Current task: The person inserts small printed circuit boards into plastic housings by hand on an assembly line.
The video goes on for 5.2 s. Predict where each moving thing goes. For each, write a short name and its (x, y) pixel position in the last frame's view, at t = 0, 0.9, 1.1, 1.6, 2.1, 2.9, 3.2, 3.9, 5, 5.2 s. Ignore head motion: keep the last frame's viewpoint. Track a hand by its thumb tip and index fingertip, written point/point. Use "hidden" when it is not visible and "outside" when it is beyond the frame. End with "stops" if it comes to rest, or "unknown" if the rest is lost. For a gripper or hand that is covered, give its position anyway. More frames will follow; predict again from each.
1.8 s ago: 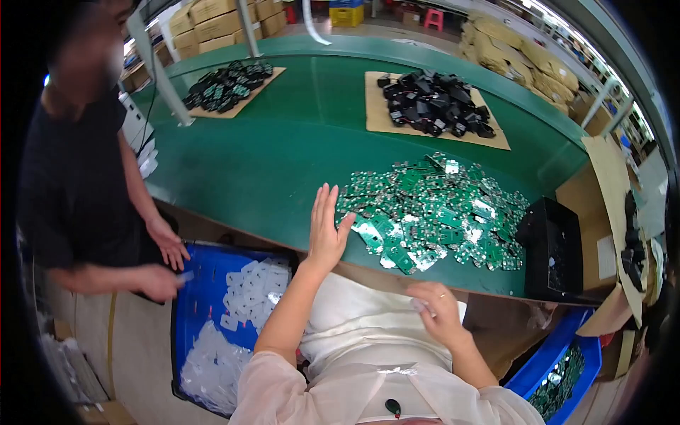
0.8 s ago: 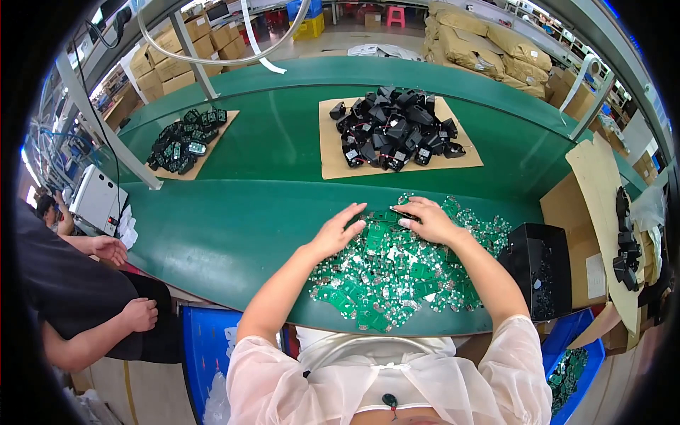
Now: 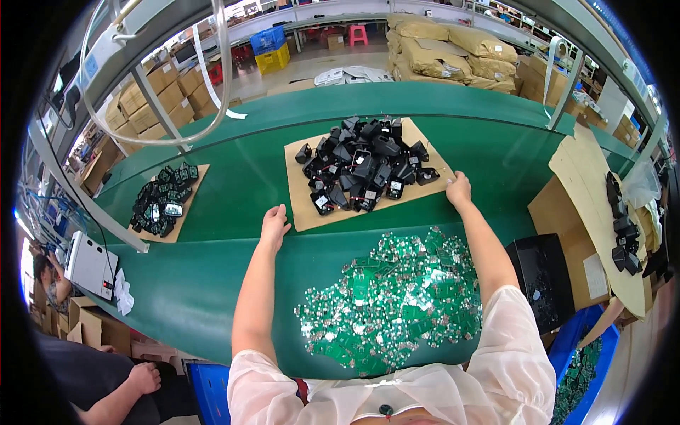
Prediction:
cardboard sheet piled with black housings: (364, 170) (358, 170) (347, 174) (316, 190) (302, 198) (298, 197) (295, 201) (284, 215) (222, 288) (222, 290)
left hand: (283, 201)/(280, 205) (292, 186)/(290, 181) (282, 194)/(280, 187) (251, 211)/(246, 205) (240, 230)/(235, 222) (233, 225)/(230, 219) (231, 230)/(229, 224) (216, 247)/(212, 239) (171, 332)/(162, 323) (164, 335)/(158, 330)
right hand: (446, 178)/(455, 171) (445, 173)/(449, 180) (437, 176)/(442, 182) (411, 182)/(417, 187) (396, 171)/(396, 174) (389, 166)/(387, 171) (387, 168)/(384, 171) (377, 205)/(382, 207) (284, 296)/(290, 286) (277, 317)/(284, 305)

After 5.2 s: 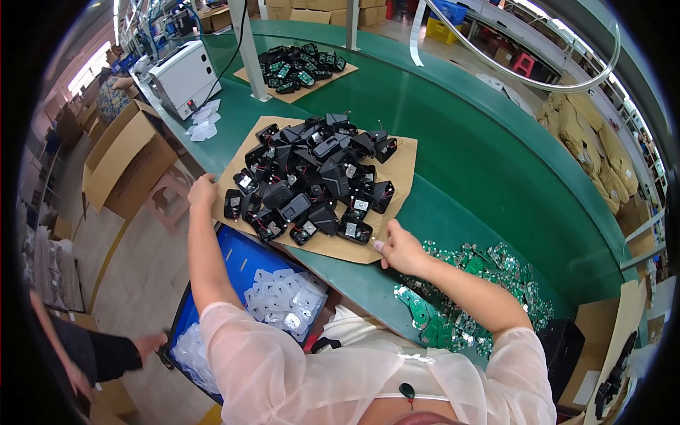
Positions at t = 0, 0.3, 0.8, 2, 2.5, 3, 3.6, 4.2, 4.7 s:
cardboard sheet piled with black housings: (314, 183) (312, 191) (326, 202) stops
black plastic housing: hidden hidden (383, 161) (422, 333) (440, 291) (443, 297) stops
small green circuit board: hidden hidden hidden (472, 269) (473, 289) (473, 295) (473, 294) (462, 300) (456, 292)
left hand: (217, 183)/(212, 176) (261, 145)/(261, 130) (394, 170)/(400, 153) (427, 332)/(436, 317) (439, 293)/(445, 274) (439, 298)/(447, 282) (440, 296)/(450, 281) (444, 294)/(451, 278) (456, 297)/(454, 286)
right hand: (376, 243)/(386, 237) (344, 267)/(353, 256) (367, 297)/(369, 297) (477, 274)/(471, 265) (481, 295)/(480, 287) (478, 304)/(474, 296) (481, 299)/(478, 297) (470, 301)/(469, 298) (466, 302)/(474, 292)

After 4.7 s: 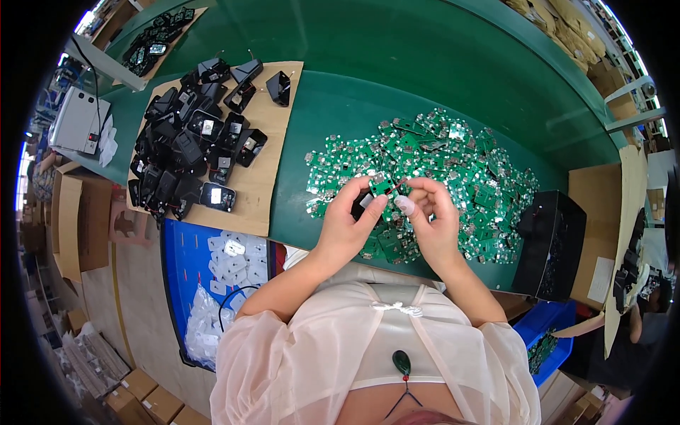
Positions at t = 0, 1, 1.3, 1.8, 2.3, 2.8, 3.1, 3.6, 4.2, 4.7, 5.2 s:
black plastic housing: (370, 200) (362, 217) (374, 211) (341, 219) (344, 216) (338, 214) (336, 213) (338, 214) (339, 216) (339, 213) (347, 217)
small green circuit board: (384, 190) (386, 204) (376, 215) (361, 231) (364, 206) (356, 208) (354, 205) (355, 207) (355, 208) (353, 206) (361, 208)
left hand: (384, 198)/(379, 184) (385, 216)/(384, 205) (387, 218)/(389, 210) (359, 217)/(357, 209) (352, 222)/(353, 190) (350, 222)/(343, 183) (350, 219)/(331, 175) (348, 220)/(337, 180) (347, 224)/(342, 184) (346, 220)/(335, 180) (354, 225)/(345, 186)
right hand: (402, 200)/(409, 184) (405, 220)/(401, 209) (405, 222)/(405, 219) (371, 218)/(369, 210) (381, 221)/(377, 212) (369, 219)/(368, 210) (371, 222)/(366, 210) (370, 227)/(364, 211) (369, 229)/(363, 214) (367, 211)/(372, 173) (362, 213)/(366, 191)

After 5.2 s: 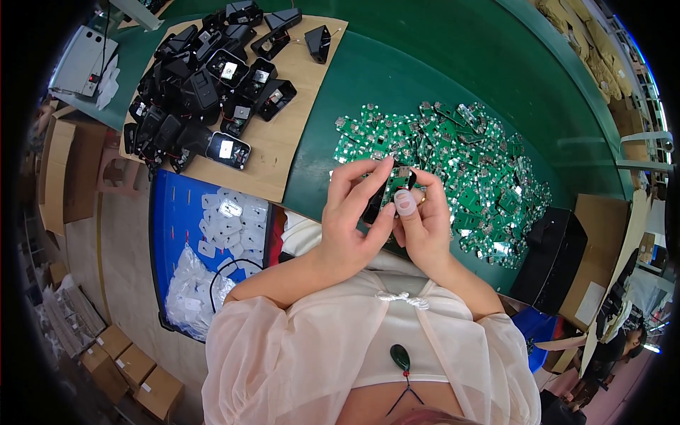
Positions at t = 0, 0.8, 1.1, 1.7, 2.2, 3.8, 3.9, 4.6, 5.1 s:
black plastic housing: (382, 195) (371, 198) (351, 205) (309, 210) (341, 192) (310, 53) stops
small green circuit board: (397, 188) (376, 220) (354, 226) (306, 226) (337, 201) (315, 51) stops
black plastic housing: (318, 44) (318, 44) (318, 44) (318, 44) (318, 44) (362, 22) (362, 23) (323, 186) (349, 167)
small green circuit board: hidden hidden hidden hidden hidden hidden hidden (390, 133) (421, 158)
left hand: (387, 205)/(389, 161) (375, 203)/(381, 182) (357, 203)/(370, 185) (317, 209)/(316, 180) (334, 208)/(338, 172) (318, 51)/(307, 43) (321, 48)/(308, 39) (325, 185)/(321, 164) (353, 159)/(351, 154)
right hand: (397, 194)/(401, 171) (390, 224)/(395, 211) (376, 237)/(367, 226) (336, 229)/(321, 222) (363, 199)/(360, 196) (368, 25)/(372, 26) (372, 27)/(375, 28) (396, 138)/(385, 115) (431, 154)/(430, 145)

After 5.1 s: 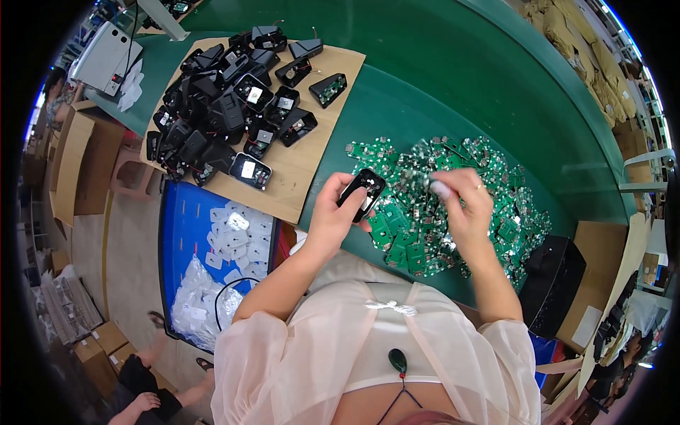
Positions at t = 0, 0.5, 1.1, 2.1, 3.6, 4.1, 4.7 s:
black plastic housing: (361, 194) (371, 201) (377, 211) (376, 210) (387, 212) (385, 206) (385, 200)
small green circuit board: (427, 189) (395, 197) (390, 201) (396, 227) (394, 208) (389, 203) (390, 198)
left hand: (365, 188)/(364, 182) (380, 190)/(378, 183) (395, 210)/(388, 180) (395, 213)/(397, 200) (394, 211)/(393, 185) (389, 206)/(390, 179) (384, 218)/(385, 178)
right hand: (437, 186)/(435, 177) (416, 204)/(426, 189) (401, 206)/(406, 199) (404, 216)/(407, 207) (404, 231)/(409, 217) (397, 220)/(403, 213) (398, 213)/(403, 204)

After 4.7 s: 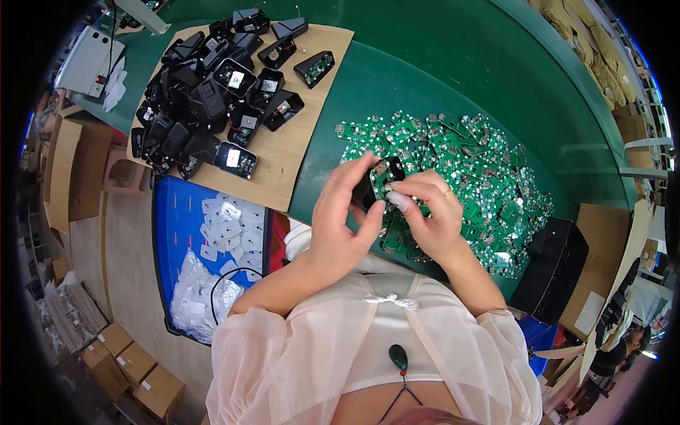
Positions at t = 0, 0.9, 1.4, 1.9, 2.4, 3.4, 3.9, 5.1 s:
black plastic housing: (378, 184) (387, 196) (381, 185) (380, 199) (385, 189) (385, 186) (384, 164) (339, 78)
small green circuit board: (384, 182) (390, 193) (380, 202) (379, 226) (386, 192) (383, 187) (385, 162) (339, 75)
black plastic housing: (282, 109) (282, 109) (282, 109) (282, 109) (282, 109) (282, 109) (282, 109) (365, 182)
left hand: (378, 203)/(377, 160) (383, 210)/(388, 176) (372, 202)/(370, 166) (386, 201)/(380, 180) (382, 210)/(374, 181) (377, 197)/(371, 173) (381, 164)/(376, 139) (350, 170)/(351, 145)
right hand: (394, 198)/(398, 188) (397, 194)/(402, 166) (407, 211)/(411, 190) (395, 239)/(385, 226) (399, 201)/(399, 193) (398, 205)/(393, 187) (390, 175)/(392, 136) (365, 192)/(368, 165)

